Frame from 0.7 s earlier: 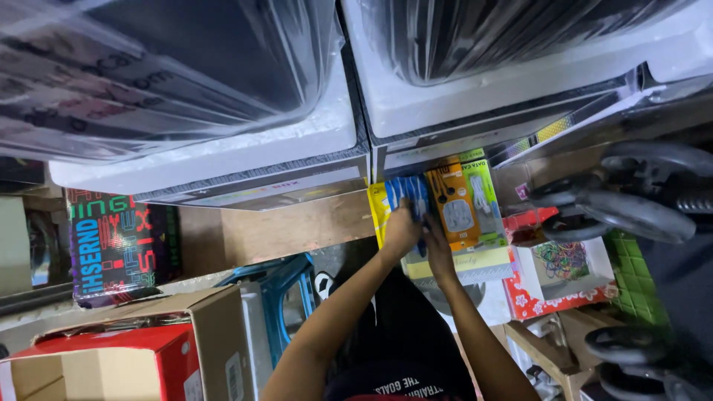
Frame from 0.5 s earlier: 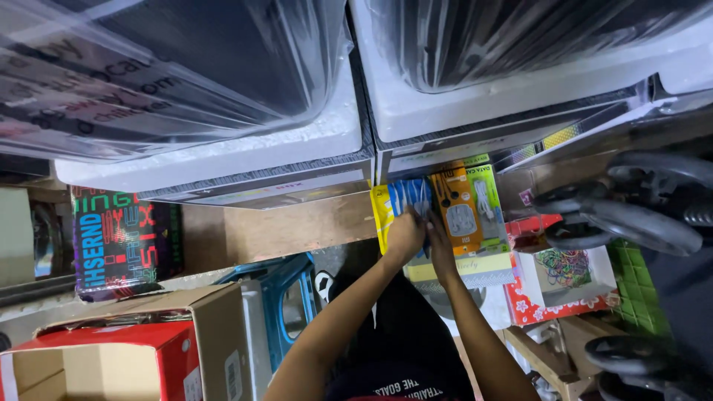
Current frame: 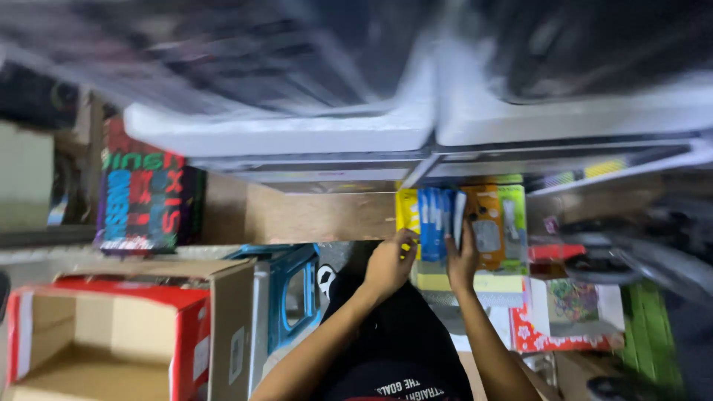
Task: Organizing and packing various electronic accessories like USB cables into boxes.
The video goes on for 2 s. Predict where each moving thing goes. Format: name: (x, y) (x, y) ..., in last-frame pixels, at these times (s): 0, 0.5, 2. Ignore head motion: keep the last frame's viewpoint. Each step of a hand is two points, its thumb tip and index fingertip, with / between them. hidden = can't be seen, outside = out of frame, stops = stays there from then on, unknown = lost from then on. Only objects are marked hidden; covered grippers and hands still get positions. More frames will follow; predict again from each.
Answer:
red Nike shoebox: (111, 340) (111, 340) (75, 392)
bunch of blue accessory packets: (440, 221) (402, 252) (402, 252)
left hand: (416, 248)/(414, 239) outside/(122, 395) outside
right hand: (446, 234)/(462, 217) (319, 260)/(312, 240) (191, 345)/(181, 311)

